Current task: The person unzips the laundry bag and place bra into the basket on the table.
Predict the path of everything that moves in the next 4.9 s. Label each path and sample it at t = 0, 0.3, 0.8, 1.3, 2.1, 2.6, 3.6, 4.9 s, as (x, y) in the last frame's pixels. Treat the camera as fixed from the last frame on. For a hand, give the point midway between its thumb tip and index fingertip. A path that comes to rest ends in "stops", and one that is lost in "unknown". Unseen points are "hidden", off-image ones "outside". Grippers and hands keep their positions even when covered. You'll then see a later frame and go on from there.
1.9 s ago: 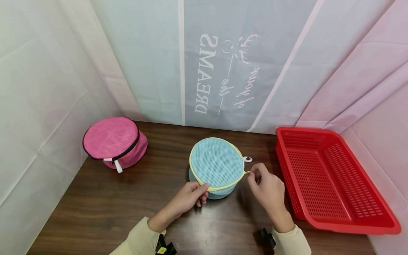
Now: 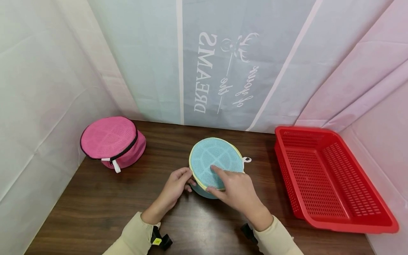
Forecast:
light blue mesh laundry bag: (215, 169) (215, 168) (214, 168) (215, 168) (215, 169) (215, 169) (212, 169) (204, 167)
left hand: (196, 175) (197, 176) (196, 176) (199, 177) (198, 178) (198, 178) (196, 176) (180, 175)
right hand: (211, 180) (211, 180) (211, 178) (212, 180) (216, 179) (217, 177) (233, 173) (259, 165)

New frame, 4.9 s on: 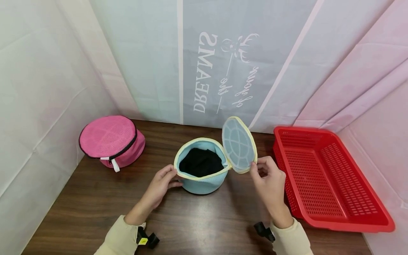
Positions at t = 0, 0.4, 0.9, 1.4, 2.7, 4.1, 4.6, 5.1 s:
right hand: (258, 165) (263, 165) (264, 168) (265, 177) (256, 198) (253, 186) (249, 171) (237, 167)

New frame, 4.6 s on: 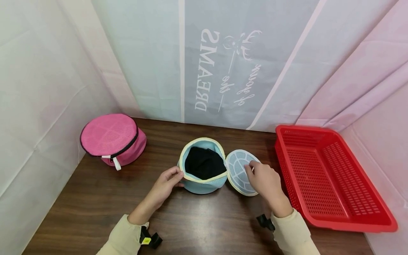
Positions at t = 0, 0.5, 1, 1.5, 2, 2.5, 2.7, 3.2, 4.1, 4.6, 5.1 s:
black bra: (204, 163) (204, 163) (204, 163) (204, 163) (203, 164) (204, 164) (204, 163) (203, 162) (206, 160) (212, 161) (217, 162)
right hand: (251, 170) (238, 166) (225, 168) (223, 171) (214, 174) (215, 172) (213, 172) (211, 176) (223, 170) (232, 167) (241, 167)

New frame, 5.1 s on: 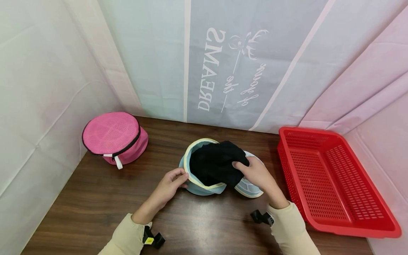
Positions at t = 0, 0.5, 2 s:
black bra: (221, 163) (226, 160) (280, 142)
right hand: (243, 169) (249, 166) (307, 153)

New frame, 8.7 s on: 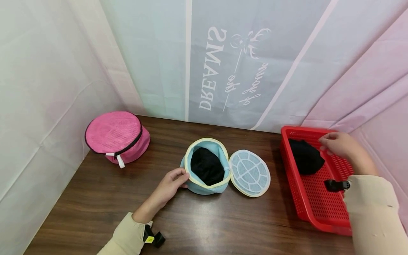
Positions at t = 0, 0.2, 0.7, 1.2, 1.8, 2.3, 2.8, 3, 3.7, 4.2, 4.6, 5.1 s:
right hand: (327, 141) (322, 139) (304, 139) (282, 143) (260, 149) (242, 156) (230, 162) (225, 164) (220, 163) (221, 168) (219, 173) (218, 174)

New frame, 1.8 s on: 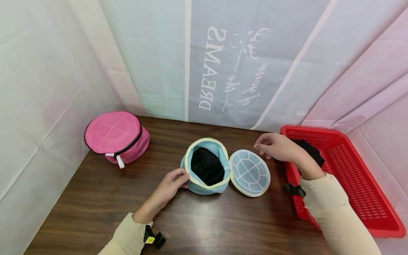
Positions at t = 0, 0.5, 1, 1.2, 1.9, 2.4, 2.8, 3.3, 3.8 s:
right hand: (260, 148) (242, 156) (230, 162) (225, 164) (220, 163) (221, 168) (219, 173) stops

